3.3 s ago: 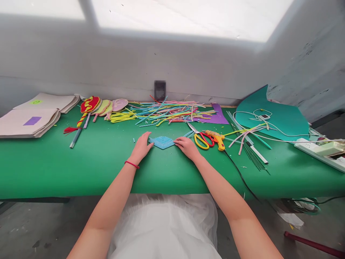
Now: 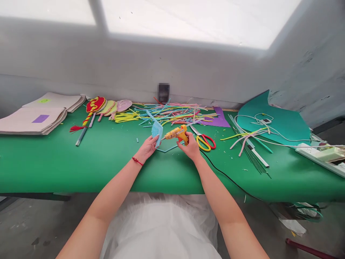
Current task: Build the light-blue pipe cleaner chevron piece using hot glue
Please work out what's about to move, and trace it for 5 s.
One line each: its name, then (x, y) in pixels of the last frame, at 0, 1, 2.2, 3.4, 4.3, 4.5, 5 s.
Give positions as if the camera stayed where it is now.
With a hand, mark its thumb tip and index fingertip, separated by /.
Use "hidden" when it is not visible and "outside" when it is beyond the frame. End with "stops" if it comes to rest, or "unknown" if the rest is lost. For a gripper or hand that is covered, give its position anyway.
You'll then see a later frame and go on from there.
light-blue pipe cleaner chevron piece: (157, 132) (158, 133) (159, 133) (162, 134) (164, 136) stops
yellow-orange hot glue gun: (179, 134) (178, 134) (180, 132) (186, 129) stops
left hand: (159, 136)/(159, 135) (160, 137)/(160, 136) (161, 138)/(160, 137) (164, 141)/(163, 139) (165, 143)/(165, 140) stops
right hand: (177, 143)/(183, 134) (178, 143)/(182, 137) (180, 140)/(185, 135) (185, 137)/(191, 133) (186, 136)/(192, 132) stops

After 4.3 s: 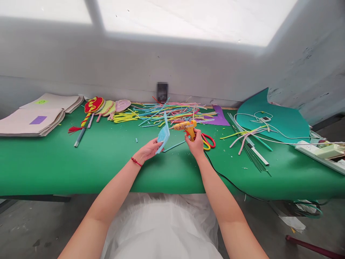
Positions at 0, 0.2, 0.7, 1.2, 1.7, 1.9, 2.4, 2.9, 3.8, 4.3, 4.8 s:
light-blue pipe cleaner chevron piece: (163, 135) (164, 135) (165, 137) (166, 137) (167, 138) (167, 139) (165, 131) (164, 140) (164, 142) stops
yellow-orange hot glue gun: (187, 127) (186, 127) (188, 127) (189, 126) (190, 126) (209, 126) (215, 137) stops
left hand: (164, 143)/(164, 140) (164, 144)/(164, 141) (165, 145)/(166, 142) (165, 146)/(166, 142) (166, 146)/(168, 143) (166, 144)/(167, 143) (163, 134)/(157, 133) (161, 140)/(155, 141) (162, 142)/(154, 141) (155, 139)/(156, 138) (150, 147)/(151, 146)
right hand: (185, 135)/(191, 131) (186, 135)/(191, 131) (186, 135)/(192, 131) (187, 135)/(193, 131) (189, 133)/(195, 129) (203, 133)/(211, 131) (196, 135)/(195, 134) (178, 143)/(178, 141) (178, 143)/(180, 142) (178, 140)/(178, 140) (177, 142)/(176, 141)

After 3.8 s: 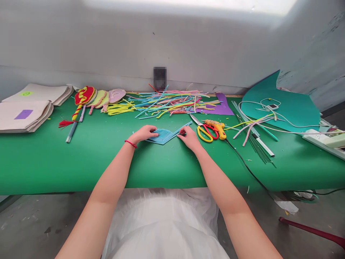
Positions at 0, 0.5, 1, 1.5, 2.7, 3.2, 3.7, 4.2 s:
left hand: (160, 135)/(152, 134) (153, 132)/(154, 131) (148, 141)/(149, 140) (148, 140)/(149, 141) (147, 138)/(149, 137) stops

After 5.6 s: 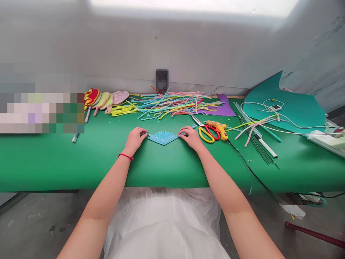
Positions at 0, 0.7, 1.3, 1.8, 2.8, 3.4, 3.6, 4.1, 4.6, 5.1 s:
light-blue pipe cleaner: hidden hidden hidden hidden hidden hidden hidden hidden (154, 91) (195, 127)
left hand: (146, 134)/(148, 133) (147, 135)/(148, 134) (147, 135)/(148, 135) (144, 133)/(146, 133) (147, 133)/(148, 133) (162, 139)/(163, 135) (151, 131)/(153, 132) (147, 117)/(148, 116) (143, 114)/(146, 109) (174, 134)/(179, 134)
right hand: (179, 135)/(178, 135) (178, 136)/(178, 136) (178, 136)/(178, 136) (178, 136)/(177, 135) (177, 138)/(176, 137) (186, 128)/(186, 129) (192, 124)/(192, 125) (184, 129)/(184, 130) (185, 128)/(184, 130) (181, 130)/(178, 129)

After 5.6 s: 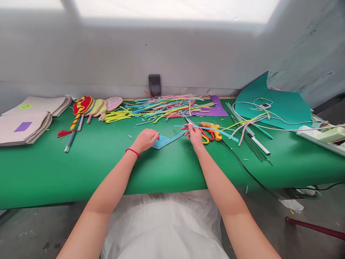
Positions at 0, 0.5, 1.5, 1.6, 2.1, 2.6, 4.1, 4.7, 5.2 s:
light-blue pipe cleaner chevron piece: (162, 142) (162, 141) (161, 142) (160, 142) (162, 134) (161, 139) stops
light-blue pipe cleaner: (210, 129) (210, 130) (197, 140) (198, 140) (206, 138) (202, 139) (202, 131) (178, 131) (161, 102)
left hand: (159, 134)/(159, 142) (160, 136)/(159, 142) (157, 138)/(159, 138) (157, 137)/(159, 137) (157, 133)/(159, 132) (155, 130)/(160, 129) (161, 134)/(161, 125) (161, 135)/(164, 137) (151, 129)/(155, 131)
right hand: (189, 123)/(183, 127) (188, 123)/(183, 127) (185, 126)/(181, 127) (188, 124)/(183, 125) (203, 121)/(198, 117) (199, 121)/(195, 117) (184, 126)/(179, 129) (185, 125)/(179, 129) (215, 126)/(217, 123)

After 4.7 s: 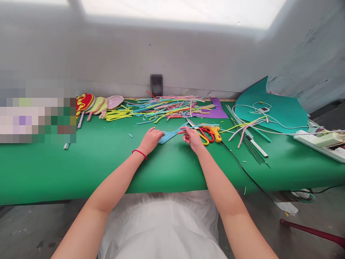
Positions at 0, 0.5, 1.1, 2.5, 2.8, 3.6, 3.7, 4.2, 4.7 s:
yellow-orange hot glue gun: (213, 131) (212, 129) (211, 129) (184, 129) (194, 125) (203, 129) stops
light-blue pipe cleaner: (179, 132) (163, 102) (177, 103) (175, 143) (176, 144) (170, 144) (170, 144) (166, 147) (166, 150)
left hand: (162, 135)/(165, 137) (153, 129)/(156, 131) (153, 128)/(156, 130) (155, 144)/(156, 146) (155, 145)/(155, 149) (156, 139)/(157, 142) (158, 142)/(159, 142) (161, 146)/(162, 149) (162, 150)/(162, 155)
right hand: (186, 125)/(181, 129) (216, 128)/(217, 125) (214, 132)/(218, 133) (183, 132)/(188, 130) (197, 128)/(199, 127) (168, 143)/(167, 143) (168, 143)/(166, 144) (167, 145)/(165, 146) (167, 150)/(166, 151)

